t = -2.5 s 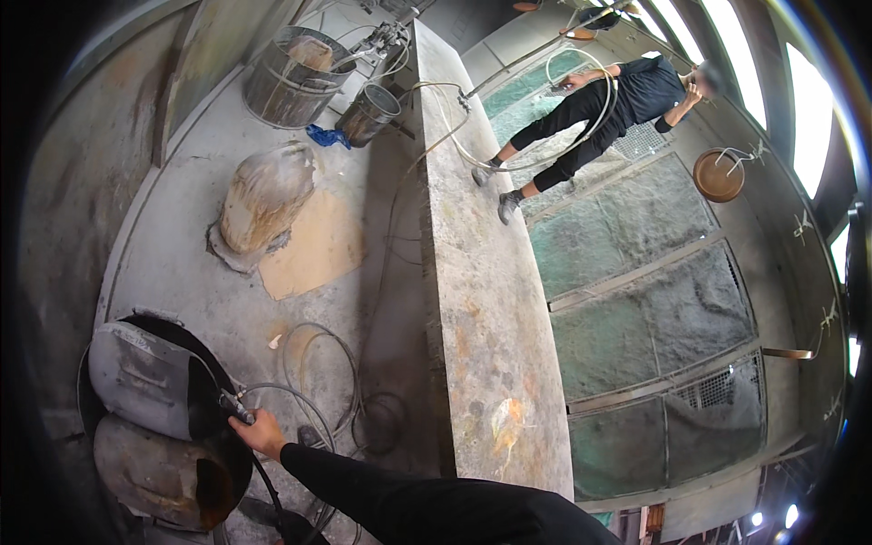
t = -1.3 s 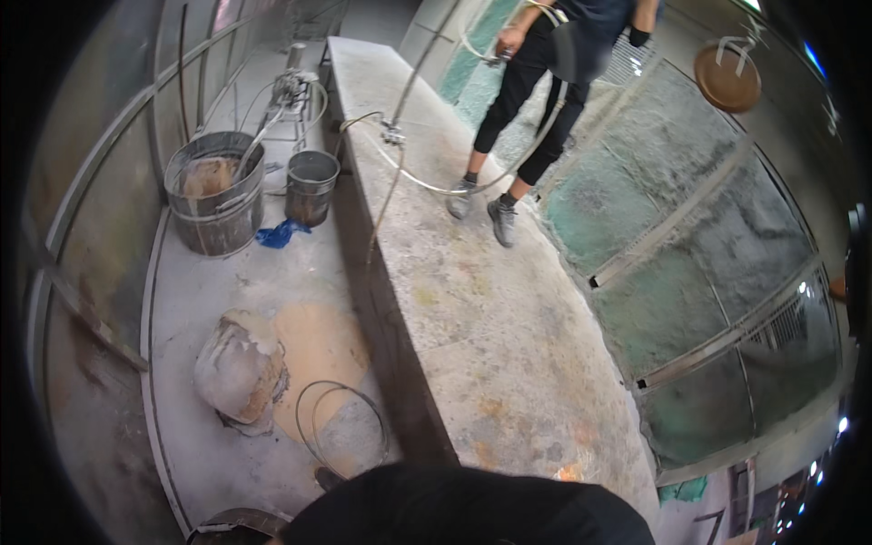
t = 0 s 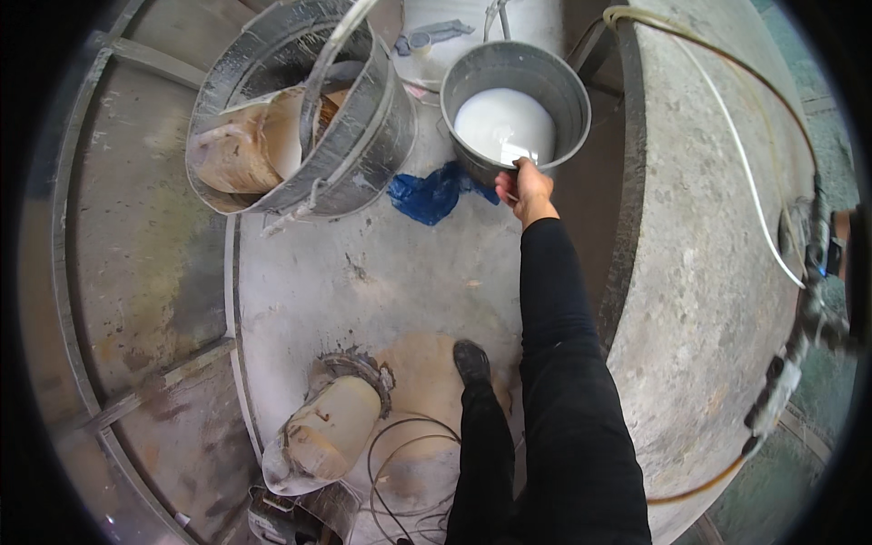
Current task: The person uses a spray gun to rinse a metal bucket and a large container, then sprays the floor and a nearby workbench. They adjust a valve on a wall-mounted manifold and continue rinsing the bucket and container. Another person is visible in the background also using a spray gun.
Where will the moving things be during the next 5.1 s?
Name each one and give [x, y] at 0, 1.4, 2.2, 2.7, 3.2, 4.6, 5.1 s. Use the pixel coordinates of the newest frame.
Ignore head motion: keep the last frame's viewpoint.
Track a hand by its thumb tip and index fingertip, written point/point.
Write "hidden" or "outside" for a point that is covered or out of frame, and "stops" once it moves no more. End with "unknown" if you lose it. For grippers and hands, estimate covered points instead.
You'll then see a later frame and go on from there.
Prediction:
small metal bucket: [514, 112] [454, 431] [389, 507] [375, 527] [347, 543] stops
blue rag: [433, 192] [411, 350] [371, 448] [358, 471] stops
left hand: [368, 529]/[355, 519] outside outside outside outside outside outside
right hand: [518, 156]/[508, 169] [476, 434]/[464, 443] [410, 504]/[406, 511] [390, 517]/[384, 521] [360, 531]/[358, 535] outside outside

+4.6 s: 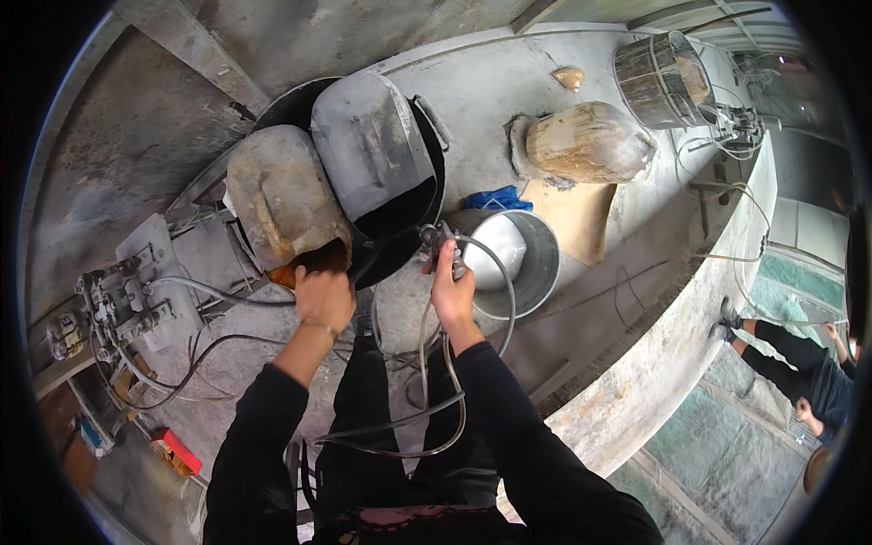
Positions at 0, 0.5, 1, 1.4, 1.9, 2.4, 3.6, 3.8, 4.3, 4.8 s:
metal spray gun: [444, 248] [439, 241] [442, 237] [445, 231] [439, 225] [440, 228] [446, 229] [446, 225] [443, 201] [444, 207]
black suction hose with strainer: [279, 302] [308, 373] [298, 377] [290, 364] [282, 353] [276, 348] [278, 357] [277, 355] [285, 363] [286, 362]
left hand: [350, 285]/[340, 286] [328, 378]/[321, 372] [327, 381]/[321, 370] [322, 369]/[318, 356] [312, 357]/[310, 345] [308, 355]/[304, 347] [307, 362]/[303, 354] [307, 355]/[303, 350] [315, 363]/[311, 353] [320, 368]/[313, 354]
right hand: [446, 241]/[429, 265] [444, 231]/[431, 261] [444, 223]/[430, 254] [437, 217]/[435, 253] [434, 210]/[438, 243] [426, 224]/[439, 247] [430, 234]/[435, 245] [430, 233]/[443, 244] [426, 210]/[436, 223] [425, 217]/[430, 231]

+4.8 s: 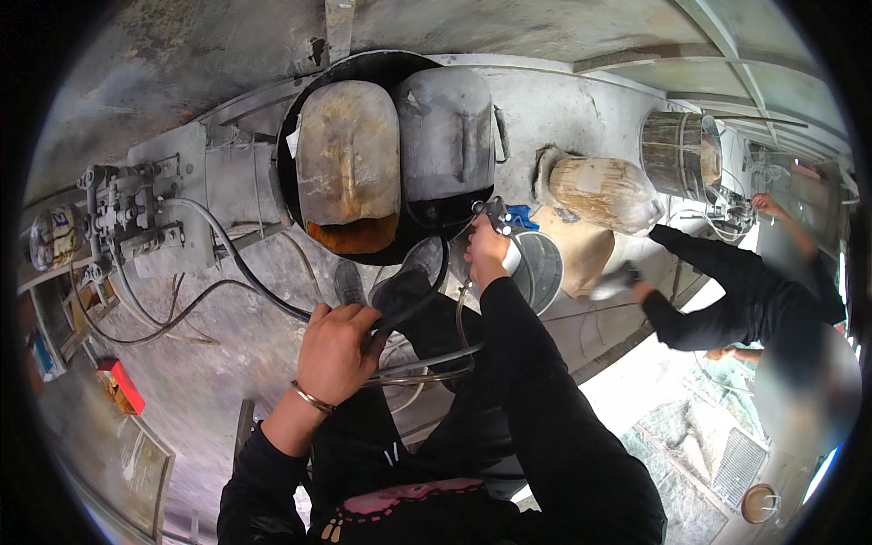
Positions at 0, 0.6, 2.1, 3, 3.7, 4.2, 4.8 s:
black suction hose with strainer: [343, 326] [349, 316] [342, 322] [343, 318] [347, 318] [356, 311] [353, 314]
left hand: [380, 338]/[378, 323] [357, 321]/[359, 313] [376, 338]/[377, 320] [383, 331]/[388, 309] [383, 330]/[390, 310] [394, 328]/[394, 308] [395, 333]/[395, 312]

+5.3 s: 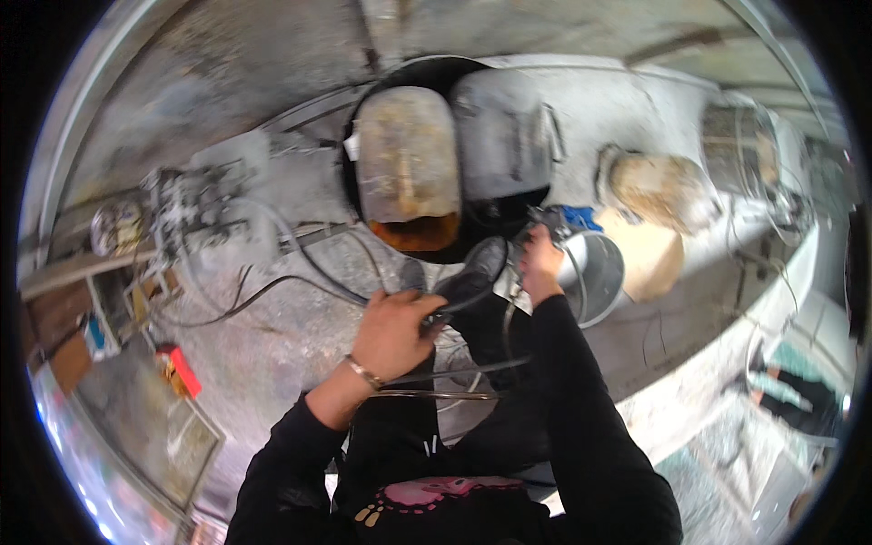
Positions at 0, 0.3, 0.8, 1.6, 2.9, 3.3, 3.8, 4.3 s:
metal spray gun: [548, 223] [548, 226] [550, 227] [524, 240] [527, 245] stops
black suction hose with strainer: [398, 312] [396, 312] [399, 310] [408, 309] [383, 342] stops
left hand: [438, 327]/[443, 307] [434, 328]/[439, 307] [433, 325]/[439, 308] [430, 329]/[444, 306] [397, 358]/[402, 337] [402, 358]/[406, 335] stops
right hand: [535, 227]/[530, 234] [532, 223]/[530, 236] [552, 213]/[534, 241] [512, 244]/[508, 255] [517, 250]/[508, 260] stops

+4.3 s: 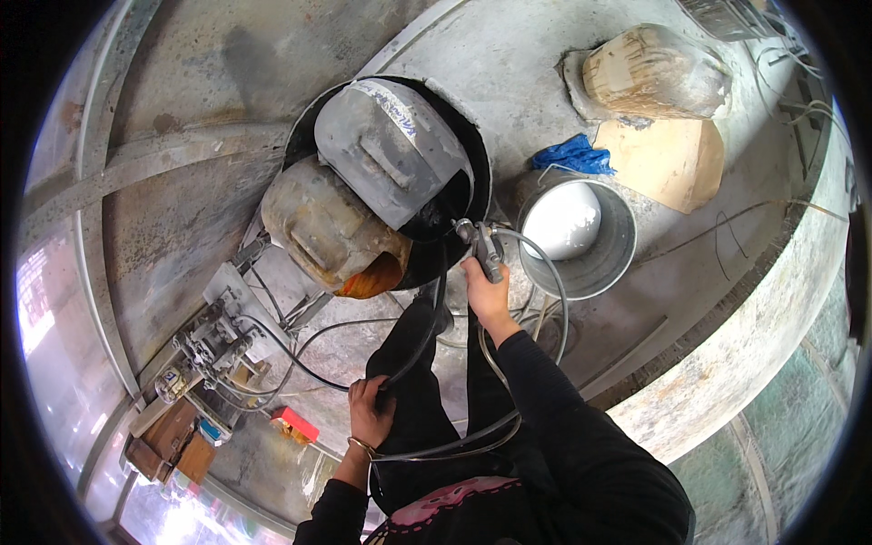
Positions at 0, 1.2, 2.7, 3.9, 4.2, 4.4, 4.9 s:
metal spray gun: [484, 247] [473, 241] [478, 247] [538, 285] [589, 309] [579, 302] [503, 245]
black suction hose with strainer: [368, 388] [383, 388] [381, 393] [359, 368] [382, 313] [416, 287] [439, 272]
left hand: [391, 400]/[385, 378] [403, 398]/[398, 379] [397, 402]/[395, 382] [355, 380]/[371, 362] [378, 327]/[393, 310] [416, 293]/[427, 278] [506, 311]/[501, 295]
right hand: [467, 260]/[465, 270] [458, 253]/[461, 263] [461, 259]/[463, 270] [519, 295]/[511, 295] [568, 319]/[561, 299] [557, 315]/[550, 300] [488, 256]/[489, 269]

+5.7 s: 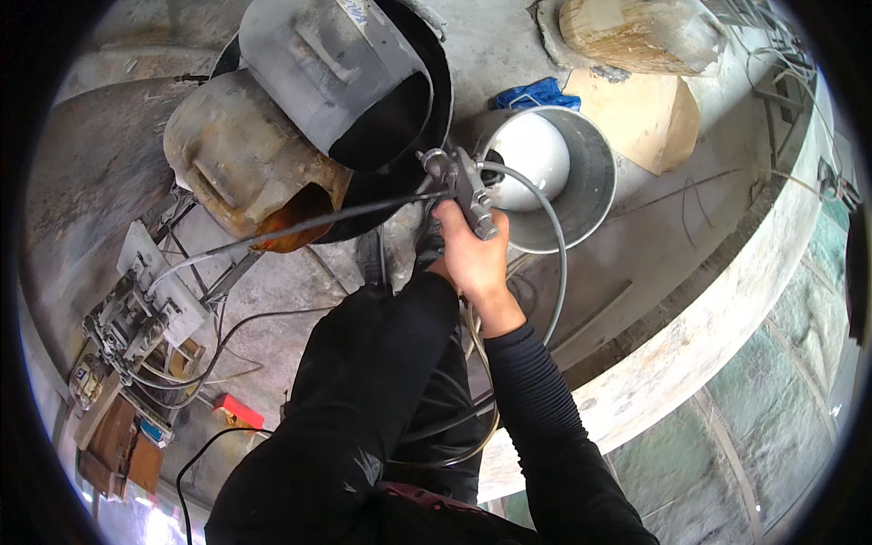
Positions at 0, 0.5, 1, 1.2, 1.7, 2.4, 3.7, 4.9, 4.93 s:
metal spray gun: [466, 188] [421, 233] [413, 252] [401, 252] [486, 277] [511, 329] [443, 215] [459, 224] [454, 223]
black suction hose with strainer: [381, 204] [359, 213] [361, 230] [352, 245] [334, 260] [338, 287] [263, 267] stops
left hand: [477, 242]/[469, 230] [449, 242]/[444, 232] [420, 272]/[418, 266] [407, 287]/[403, 283] [363, 274]/[366, 253] [374, 284]/[369, 277] [82, 356]/[77, 353] stops
right hand: [440, 206]/[444, 217] [397, 249]/[401, 258] [389, 271]/[388, 285] [386, 271]/[392, 286] [466, 293]/[456, 285] [488, 339]/[479, 328] [422, 231]/[424, 244] [441, 236]/[440, 253] [440, 235]/[437, 253]

